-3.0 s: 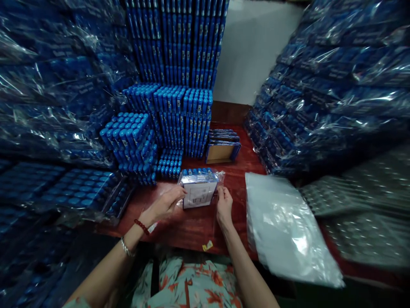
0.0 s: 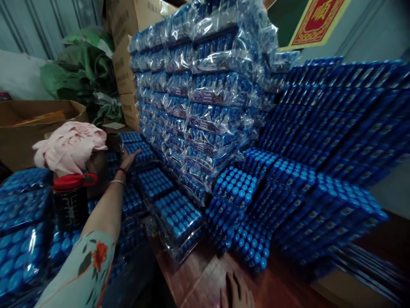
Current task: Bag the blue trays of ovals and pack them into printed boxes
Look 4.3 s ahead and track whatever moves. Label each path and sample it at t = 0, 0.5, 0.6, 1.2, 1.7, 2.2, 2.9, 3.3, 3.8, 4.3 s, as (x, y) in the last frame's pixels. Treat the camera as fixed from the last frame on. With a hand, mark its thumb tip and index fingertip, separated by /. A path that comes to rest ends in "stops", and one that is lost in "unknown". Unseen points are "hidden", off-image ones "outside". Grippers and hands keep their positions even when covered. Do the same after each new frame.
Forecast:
blue printed cardboard box: (356, 289) (356, 289) (356, 289) (383, 306) outside outside stops
tray of blue ovals: (234, 187) (234, 187) (234, 187) (234, 187) (234, 187) (237, 187) (242, 194) outside outside outside

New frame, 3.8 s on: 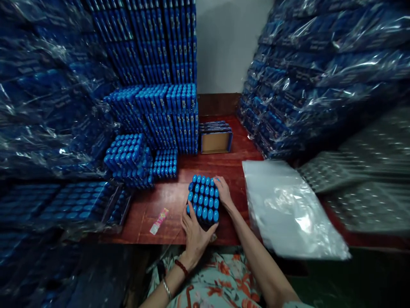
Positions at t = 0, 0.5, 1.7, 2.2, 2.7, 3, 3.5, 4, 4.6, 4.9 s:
blue printed cardboard box: (204, 221) (204, 221) (204, 221) (204, 221) (204, 221) (204, 221) (204, 221) (204, 221) (201, 247) (198, 253)
tray of blue ovals: (204, 199) (203, 202) (203, 210) (203, 210) (203, 210) (203, 210) (203, 210) (203, 210) (199, 239) (196, 245)
clear plastic bag: hidden hidden (286, 204) (254, 189) (240, 191) (238, 186) (224, 168) (205, 147) (200, 185) (195, 189)
left hand: (212, 221)/(187, 203) (203, 181)/(195, 173) (215, 197)/(212, 183) (252, 219)/(261, 184) unknown
right hand: (215, 179)/(211, 181) (203, 182)/(201, 173) (273, 213)/(276, 216) (258, 186)/(259, 193) (256, 195)/(248, 181) (241, 173)/(241, 175) (233, 163)/(233, 163) (225, 171)/(220, 167) (215, 205)/(213, 205) (215, 200)/(214, 200)

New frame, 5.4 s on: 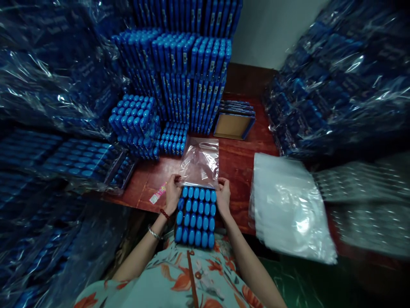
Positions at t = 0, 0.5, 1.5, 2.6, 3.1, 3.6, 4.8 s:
blue printed cardboard box: (196, 223) (197, 222) (198, 224) (200, 219) (208, 178) (196, 176) (177, 173)
tray of blue ovals: (196, 217) (197, 218) (198, 218) (201, 212) (207, 168) (198, 156) (182, 151)
clear plastic bag: (201, 163) (201, 169) (206, 170) (200, 211) (211, 169) (205, 153) (195, 155)
left hand: (181, 184)/(181, 177) (182, 190)/(183, 190) (181, 190)/(180, 198) (175, 235)/(177, 227) (180, 157)/(183, 159) (181, 124)/(187, 126) (170, 119)/(176, 126)
right hand: (215, 181)/(218, 180) (217, 194)/(216, 191) (224, 195)/(220, 198) (219, 246)/(214, 238) (248, 170)/(241, 169) (245, 133)/(250, 136) (295, 166)/(277, 168)

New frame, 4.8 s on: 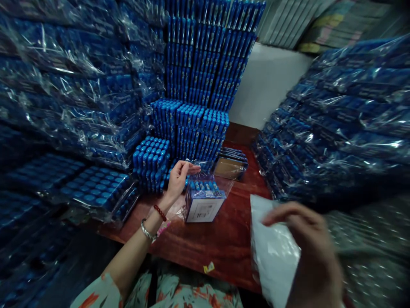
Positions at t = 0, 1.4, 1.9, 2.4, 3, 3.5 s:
blue printed cardboard box: (204, 207) (204, 210) (199, 214) (194, 221) (134, 257) hidden
tray of blue ovals: (204, 190) (205, 192) (200, 194) (193, 211) (132, 244) hidden
clear plastic bag: (206, 192) (205, 204) (200, 209) (196, 214) (134, 248) hidden
left hand: (190, 162)/(192, 168) (186, 212)/(194, 214) (181, 192)/(180, 188) (172, 195)/(179, 202) (107, 253)/(110, 229) unknown
right hand: (284, 209)/(272, 210) (226, 202)/(222, 202) unknown

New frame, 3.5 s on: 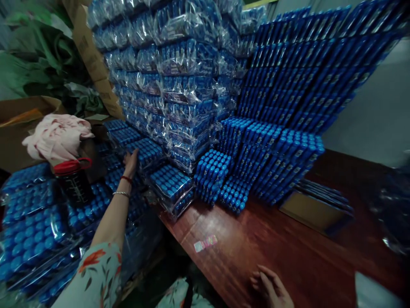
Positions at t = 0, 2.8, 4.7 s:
tray of blue ovals: (234, 194) (234, 194) (255, 212)
right hand: (259, 271)/(259, 268) (311, 224)/(311, 221) (275, 204)/(272, 203)

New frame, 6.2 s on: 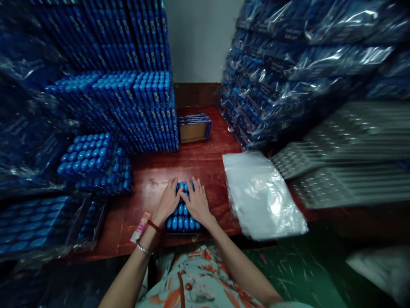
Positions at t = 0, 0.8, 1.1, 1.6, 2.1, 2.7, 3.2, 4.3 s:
blue printed cardboard box: (184, 221) (184, 220) (184, 220) (184, 220) (184, 220) (184, 220) (184, 220) (181, 250)
tray of blue ovals: (184, 209) (184, 209) (184, 209) (184, 209) (184, 209) (184, 209) (184, 209) (181, 242)
clear plastic bag: hidden (264, 196) (263, 198) (246, 193) (218, 187) (200, 150) (184, 164) (177, 187)
left hand: (183, 188)/(181, 180) (190, 214)/(191, 198) (184, 213)/(188, 198) (232, 211)/(244, 191) unknown
right hand: (181, 194)/(186, 180) (249, 196)/(250, 198) (251, 196)/(251, 197) (235, 191)/(234, 197) (231, 198)/(222, 194) (224, 143)/(221, 139) (196, 177)/(194, 178) (196, 205)/(195, 203)

